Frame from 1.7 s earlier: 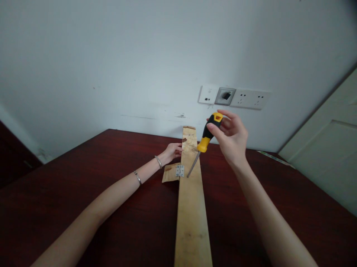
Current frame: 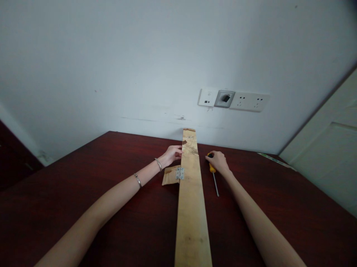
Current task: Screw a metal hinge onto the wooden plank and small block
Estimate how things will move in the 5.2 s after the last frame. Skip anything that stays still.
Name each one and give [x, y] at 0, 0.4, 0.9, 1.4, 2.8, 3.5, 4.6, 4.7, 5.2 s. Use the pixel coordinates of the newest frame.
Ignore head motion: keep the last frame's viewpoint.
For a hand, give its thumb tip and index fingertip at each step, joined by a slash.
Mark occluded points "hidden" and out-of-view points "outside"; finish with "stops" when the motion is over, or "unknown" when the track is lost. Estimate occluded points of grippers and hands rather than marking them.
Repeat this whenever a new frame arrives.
wooden plank with hinged block: [191, 190] [190, 191] [190, 194] [188, 198] [192, 204] [193, 212] [189, 212] [190, 209] [197, 209]
left hand: [184, 154]/[188, 149] [183, 154]/[186, 149] [182, 154]/[185, 149] [181, 154]/[184, 150] [171, 184]/[174, 159] [164, 177]/[174, 153] unknown
right hand: [207, 156]/[209, 154] [206, 155]/[212, 153] [207, 173]/[210, 162] [173, 206]/[192, 183] [183, 206]/[194, 192] [182, 209]/[194, 198] [182, 210]/[194, 198] [182, 210]/[194, 198] [187, 203]/[200, 197]

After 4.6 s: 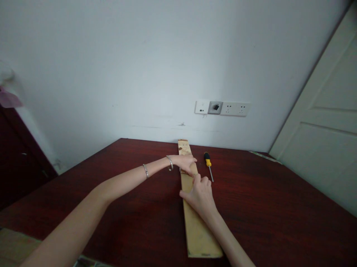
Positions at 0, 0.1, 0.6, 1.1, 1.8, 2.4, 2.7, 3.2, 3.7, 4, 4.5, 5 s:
wooden plank with hinged block: [190, 183] [190, 183] [195, 179] [198, 178] [271, 186] [267, 187] [267, 187] [267, 186] [266, 188] [259, 179] stops
right hand: [185, 190]/[194, 181] [185, 190]/[194, 181] [189, 184]/[198, 179] [192, 182]/[201, 177] [273, 198]/[286, 197] [270, 199]/[283, 198] [270, 199]/[282, 198] [269, 199]/[281, 199] [264, 197]/[275, 189] [239, 172]/[248, 160] [185, 160]/[188, 157] [185, 160]/[187, 158]

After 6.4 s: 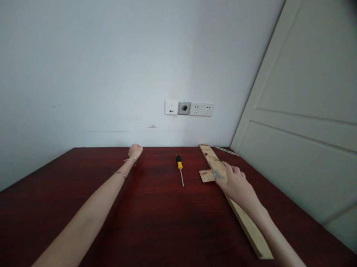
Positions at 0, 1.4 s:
wooden plank with hinged block: [224, 179] [229, 185]
right hand: [219, 176]/[224, 163] [239, 216]/[251, 210]

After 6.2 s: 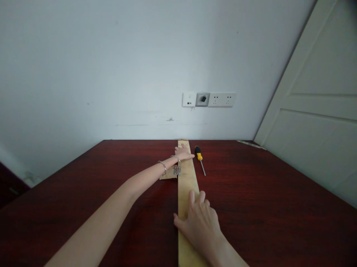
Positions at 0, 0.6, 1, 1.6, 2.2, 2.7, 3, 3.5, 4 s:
right hand: [179, 213]/[189, 201] [193, 169]/[202, 166] [198, 151]/[204, 152] [200, 153]/[204, 154] [200, 154]/[205, 153] [196, 173]/[196, 167] [195, 180]/[195, 171] [178, 203]/[192, 189] [185, 201]/[192, 191]

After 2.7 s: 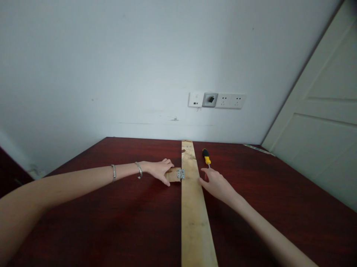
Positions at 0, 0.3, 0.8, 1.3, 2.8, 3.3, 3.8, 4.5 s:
wooden plank with hinged block: [192, 189] [192, 189] [192, 187] [192, 187] [197, 182] [195, 181] stops
left hand: [169, 188]/[173, 171] [168, 182]/[171, 171] [169, 180]/[174, 169] [177, 175]/[184, 159] [175, 166]/[184, 142] [177, 163]/[177, 164] [181, 162]/[175, 165] [180, 170]/[176, 170]
right hand: [201, 178]/[201, 171] [200, 186]/[200, 175] [182, 209]/[196, 194] [189, 208]/[197, 198] [191, 199]/[202, 195] [191, 201]/[201, 196] stops

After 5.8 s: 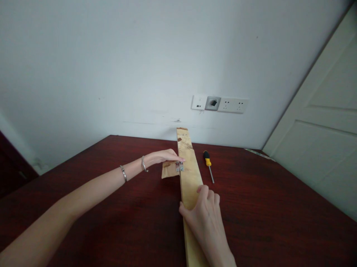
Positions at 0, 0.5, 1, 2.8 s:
wooden plank with hinged block: [191, 182] [193, 183] [192, 183] [201, 185]
left hand: [185, 162]/[180, 167] [185, 165]/[181, 166] [185, 170]/[183, 168] [199, 163]/[203, 140]
right hand: [189, 202]/[196, 196] [190, 201]/[197, 196] [189, 202]/[196, 196] [198, 199]/[209, 194]

